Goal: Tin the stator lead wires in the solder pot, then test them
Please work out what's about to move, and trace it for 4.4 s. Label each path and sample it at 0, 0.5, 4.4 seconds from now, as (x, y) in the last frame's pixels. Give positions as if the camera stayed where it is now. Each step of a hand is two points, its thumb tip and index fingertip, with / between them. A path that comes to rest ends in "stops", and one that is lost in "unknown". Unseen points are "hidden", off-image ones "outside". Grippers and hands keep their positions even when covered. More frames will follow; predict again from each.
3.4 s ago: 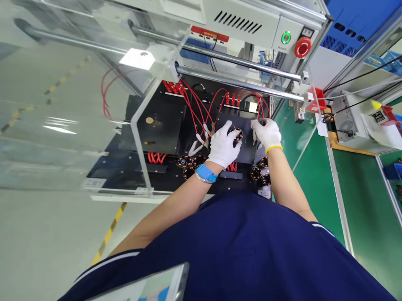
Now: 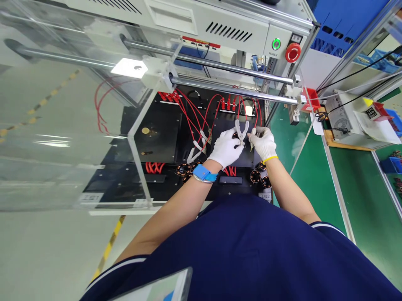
copper-wound stator: (237, 138) (239, 138) (223, 141)
left hand: (242, 146)/(242, 146) (242, 145)/(242, 145) (219, 125)/(222, 130)
right hand: (249, 134)/(255, 130) (254, 133)/(258, 132) (224, 147)/(219, 142)

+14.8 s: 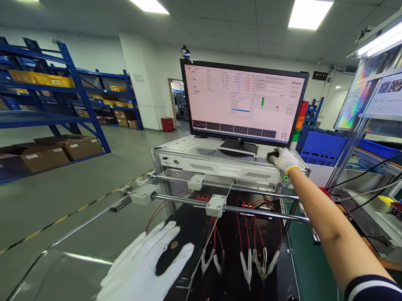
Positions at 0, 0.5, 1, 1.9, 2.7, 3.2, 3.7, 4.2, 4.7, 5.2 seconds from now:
clear acrylic sliding safety cover: (129, 249) (125, 253) stops

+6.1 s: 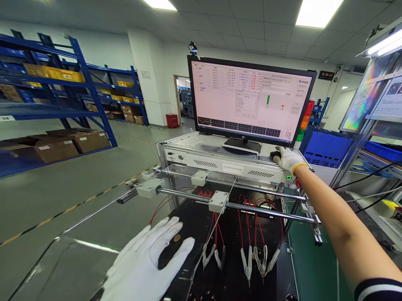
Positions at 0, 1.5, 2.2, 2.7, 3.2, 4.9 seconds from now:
clear acrylic sliding safety cover: (132, 242) (131, 243) (130, 244) (130, 243) (129, 245) (277, 265)
black computer mouse: (276, 156) (275, 155) (277, 155) (278, 156) (278, 156) (290, 184)
left hand: (190, 243)/(180, 227) (188, 243)/(180, 227) (188, 244)/(179, 228) (189, 244)/(179, 228) (187, 245)/(179, 228) outside
right hand: (274, 157)/(278, 148) (274, 156)/(275, 150) (275, 156)/(277, 150) (275, 156)/(278, 151) (275, 156)/(278, 152) outside

